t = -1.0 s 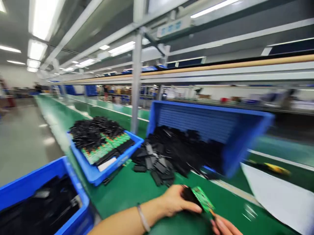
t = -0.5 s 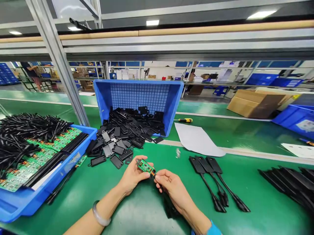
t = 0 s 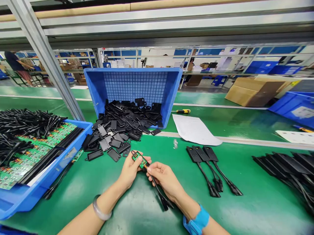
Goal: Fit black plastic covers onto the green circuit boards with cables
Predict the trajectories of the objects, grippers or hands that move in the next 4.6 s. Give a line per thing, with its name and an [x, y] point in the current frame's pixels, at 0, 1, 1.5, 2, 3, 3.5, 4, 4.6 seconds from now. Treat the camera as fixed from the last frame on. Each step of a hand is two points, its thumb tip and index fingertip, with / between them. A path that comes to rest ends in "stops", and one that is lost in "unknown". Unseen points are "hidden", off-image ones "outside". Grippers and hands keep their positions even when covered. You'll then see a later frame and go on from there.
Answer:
green circuit board with cables: [141, 161] [139, 162] [148, 166] [145, 171] [143, 164] [144, 161] [146, 164] hidden
black plastic base shell: [137, 157] [135, 158] [146, 167] [145, 169] [143, 160] [144, 155] [144, 161] hidden
black plastic cover: [156, 132] [156, 132] [156, 132] [156, 132] [156, 132] [150, 131] [153, 159] [150, 167]
left hand: [144, 156]/[141, 155] [142, 158]/[140, 155] [150, 177]/[148, 179] [148, 178]/[152, 177] [151, 164]/[149, 162] [152, 168]/[150, 160] [157, 181]/[154, 165] [159, 178]/[157, 170]

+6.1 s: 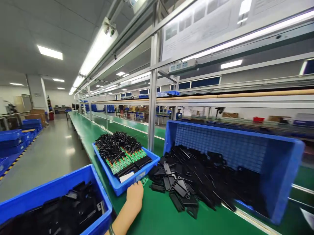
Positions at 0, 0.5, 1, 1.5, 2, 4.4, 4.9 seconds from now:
green circuit board with cables: [144, 181] [161, 193] [187, 209] outside outside outside outside
black plastic base shell: hidden hidden [209, 222] [220, 224] [217, 228] outside outside
left hand: [140, 189]/[142, 186] [158, 203]/[161, 191] [208, 231]/[207, 210] outside/[228, 224] [231, 233]/[227, 232] outside outside

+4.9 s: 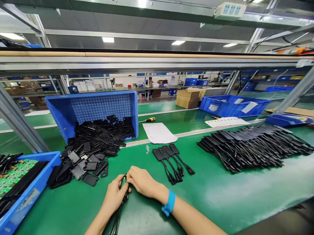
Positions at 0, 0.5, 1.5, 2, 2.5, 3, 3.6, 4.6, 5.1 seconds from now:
black plastic cover: [158, 154] [158, 154] [158, 154] [158, 154] [158, 154] [157, 153] [157, 165] [177, 147] [191, 146]
green circuit board with cables: [124, 183] [116, 173] [122, 177] hidden hidden hidden hidden hidden hidden
black plastic base shell: [122, 181] [116, 169] [122, 174] hidden hidden hidden hidden hidden hidden
black plastic cover: hidden hidden [128, 176] [127, 179] [132, 167] [152, 155] [150, 168] [165, 159] [165, 159]
black cased module with cables: [163, 153] [163, 153] [163, 153] [163, 153] [163, 153] [163, 152] [162, 162] [183, 147] [198, 145]
black cased module with cables: [168, 151] [168, 151] [168, 151] [168, 151] [168, 151] [168, 150] [167, 161] [189, 146] [204, 144]
left hand: [131, 182]/[130, 183] [122, 173]/[121, 171] [134, 191]/[132, 175] [132, 185]/[132, 174] [136, 191]/[127, 167] [132, 185]/[128, 169] [131, 183]/[128, 169] [128, 175]/[124, 167] [128, 176]/[125, 168]
right hand: [129, 177]/[129, 180] [132, 147]/[133, 148] [129, 169]/[131, 167] [128, 167]/[129, 175] [132, 172]/[131, 158] [151, 161]/[160, 148] [149, 178]/[158, 160] [178, 152]/[187, 146] [188, 148]/[197, 144]

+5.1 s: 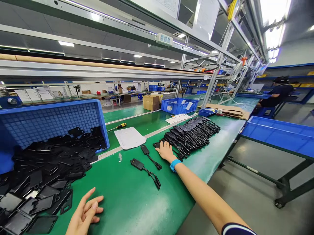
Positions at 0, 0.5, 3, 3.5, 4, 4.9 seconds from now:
black cased module with cables: [145, 149] [141, 155] hidden hidden hidden hidden
strip of green circuit boards with cables: hidden hidden hidden [40, 212] [87, 202] [88, 197]
right hand: [155, 147]/[162, 142] [141, 158]/[138, 153] unknown

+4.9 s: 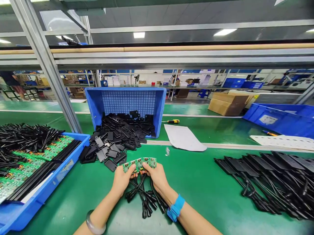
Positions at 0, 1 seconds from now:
left hand: [137, 165]/[137, 171] [135, 163]/[138, 164]

